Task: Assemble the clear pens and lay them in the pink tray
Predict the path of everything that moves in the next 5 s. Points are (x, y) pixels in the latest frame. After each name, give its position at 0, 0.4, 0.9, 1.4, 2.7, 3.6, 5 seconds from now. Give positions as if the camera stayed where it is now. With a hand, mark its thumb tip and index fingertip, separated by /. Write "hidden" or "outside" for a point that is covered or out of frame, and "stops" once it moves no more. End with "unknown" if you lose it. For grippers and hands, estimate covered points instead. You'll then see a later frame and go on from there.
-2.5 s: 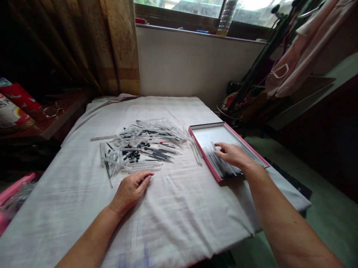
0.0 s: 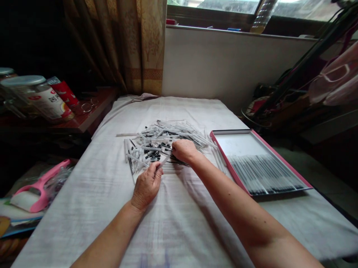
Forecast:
clear pen barrel: (163, 163) (166, 165) (165, 166) (149, 159) (170, 170) stops
black ink refill: (171, 151) (184, 145) (175, 150) hidden hidden hidden hidden
small black pen plug: hidden hidden hidden (161, 149) (182, 167) (184, 172) (182, 172)
left hand: (161, 170)/(162, 166) (165, 172)/(165, 170) (164, 171)/(165, 170) (150, 163)/(154, 162) (166, 176)/(172, 167) (166, 179)/(174, 171) (166, 178)/(173, 171)
right hand: (176, 149)/(175, 151) (178, 151)/(178, 151) (171, 158)/(168, 157) (165, 151)/(160, 151) (182, 170)/(180, 166) (184, 170)/(184, 179) (184, 173)/(183, 174)

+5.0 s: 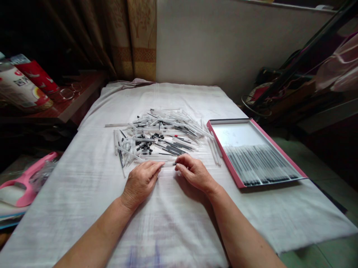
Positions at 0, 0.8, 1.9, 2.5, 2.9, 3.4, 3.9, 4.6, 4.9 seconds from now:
clear pen barrel: (162, 165) (163, 165) (148, 161) (147, 156) (158, 167) (131, 156) (145, 158) (167, 168) (167, 169)
small black pen plug: (175, 164) (174, 164) (160, 174) hidden hidden hidden hidden hidden hidden
left hand: (158, 171)/(165, 163) (158, 170)/(165, 164) (144, 155)/(149, 156) (150, 156)/(153, 161) (160, 168)/(160, 175) (136, 155)/(141, 163) (147, 158)/(149, 165) (165, 174)/(168, 170) (166, 175)/(169, 170)
right hand: (177, 165)/(175, 166) (177, 166)/(174, 167) (169, 172)/(170, 176) (186, 146)/(186, 152) (184, 152)/(183, 156) (157, 152)/(156, 149) (162, 146)/(159, 141) (182, 159)/(183, 158) (178, 162)/(179, 161)

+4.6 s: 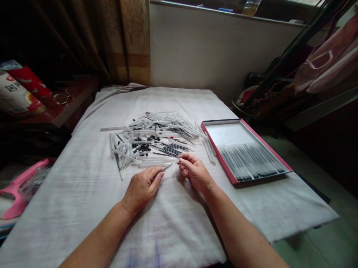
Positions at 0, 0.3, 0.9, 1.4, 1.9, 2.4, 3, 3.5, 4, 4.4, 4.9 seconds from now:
clear pen barrel: (164, 168) (165, 170) (165, 172) (167, 171) (172, 163) (242, 148) (231, 155) hidden hidden hidden hidden
clear pen barrel: hidden hidden hidden hidden hidden hidden hidden hidden (201, 131) (184, 147) (161, 163)
left hand: (162, 174)/(165, 170) (163, 175)/(166, 171) (164, 177)/(165, 174) (164, 175)/(166, 173) (164, 174)/(167, 168) (163, 173)/(165, 176) (163, 173)/(165, 177) (163, 173)/(165, 177) (162, 173)/(165, 177) (161, 172)/(164, 165) (157, 168)/(158, 163)
right hand: (178, 159)/(179, 158) (175, 162)/(175, 161) (172, 170)/(171, 168) (172, 169)/(172, 168) (180, 157)/(178, 160) (235, 139)/(235, 139) (228, 148)/(227, 148) (222, 141)/(222, 142) (207, 136)/(207, 136) (192, 148)/(189, 147) (178, 153)/(174, 151)

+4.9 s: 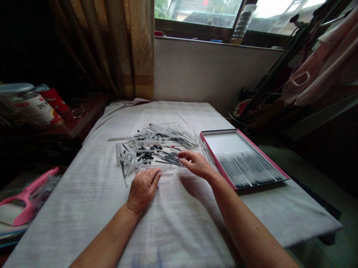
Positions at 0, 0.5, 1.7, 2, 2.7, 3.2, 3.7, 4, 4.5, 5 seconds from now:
clear pen barrel: (163, 170) (164, 168) (162, 169) (160, 168) (144, 163) (150, 166) (163, 170) (163, 171) (164, 171) (166, 173)
black ink refill: hidden (180, 156) (179, 153) (171, 155) hidden hidden hidden hidden hidden hidden
small black pen plug: hidden hidden hidden hidden (161, 148) (163, 145) (176, 167) (174, 169) (174, 169) (176, 172)
left hand: (160, 175)/(161, 170) (158, 173)/(160, 169) (160, 176)/(161, 170) (158, 174)/(160, 170) (145, 167)/(147, 162) (151, 169)/(154, 161) (160, 176)/(165, 167) (160, 176)/(165, 168) (162, 177)/(166, 169) (162, 178)/(167, 172)
right hand: (179, 161)/(176, 159) (185, 158)/(184, 157) (171, 158)/(172, 160) (166, 162)/(164, 162) (164, 148)/(160, 148) (165, 148)/(161, 147) (177, 166)/(176, 165) (175, 169)/(173, 167) (176, 171)/(172, 169) (175, 170)/(175, 177)

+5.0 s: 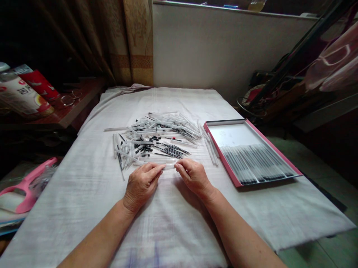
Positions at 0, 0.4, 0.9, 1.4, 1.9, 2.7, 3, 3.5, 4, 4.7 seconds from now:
clear pen barrel: (164, 167) (165, 166) (165, 166) (164, 167) (165, 167) (159, 159) (142, 163) (101, 157) (119, 157) (154, 151)
small black pen plug: (176, 166) (177, 165) (176, 165) (175, 166) (175, 167) (178, 160) (156, 175) (112, 171) (124, 172) hidden
left hand: (160, 172)/(166, 166) (161, 173)/(166, 166) (161, 173)/(166, 166) (160, 172)/(166, 166) (161, 172)/(166, 167) (151, 161)/(152, 155) (137, 156)/(143, 158) (94, 149)/(104, 152) (117, 146)/(120, 152) (158, 149)/(160, 152)
right hand: (175, 165)/(175, 171) (175, 167)/(172, 165) (175, 168)/(174, 168) (176, 169)/(173, 167) (177, 167)/(176, 170) (179, 160)/(177, 164) (169, 168)/(169, 174) (126, 170)/(123, 157) (148, 154)/(148, 150) (171, 148)/(169, 145)

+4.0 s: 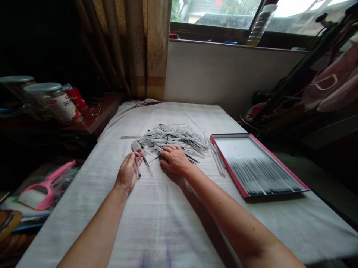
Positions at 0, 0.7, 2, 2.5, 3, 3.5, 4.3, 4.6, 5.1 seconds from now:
clear pen barrel: (136, 162) (167, 157) (183, 168) (183, 172) (183, 172) (187, 167) (248, 166) hidden hidden
left hand: (135, 151)/(137, 157) (172, 156)/(172, 159) (178, 174)/(183, 168) (179, 176)/(182, 171) (179, 176)/(183, 172) (181, 173)/(184, 168) (178, 171)/(180, 166) unknown
right hand: (160, 161)/(159, 157) (181, 156)/(179, 153) (194, 167)/(189, 164) (192, 172)/(186, 171) (191, 173)/(185, 172) (187, 168)/(186, 166) (242, 161)/(239, 154) (242, 161)/(236, 154) (236, 155)/(233, 150)

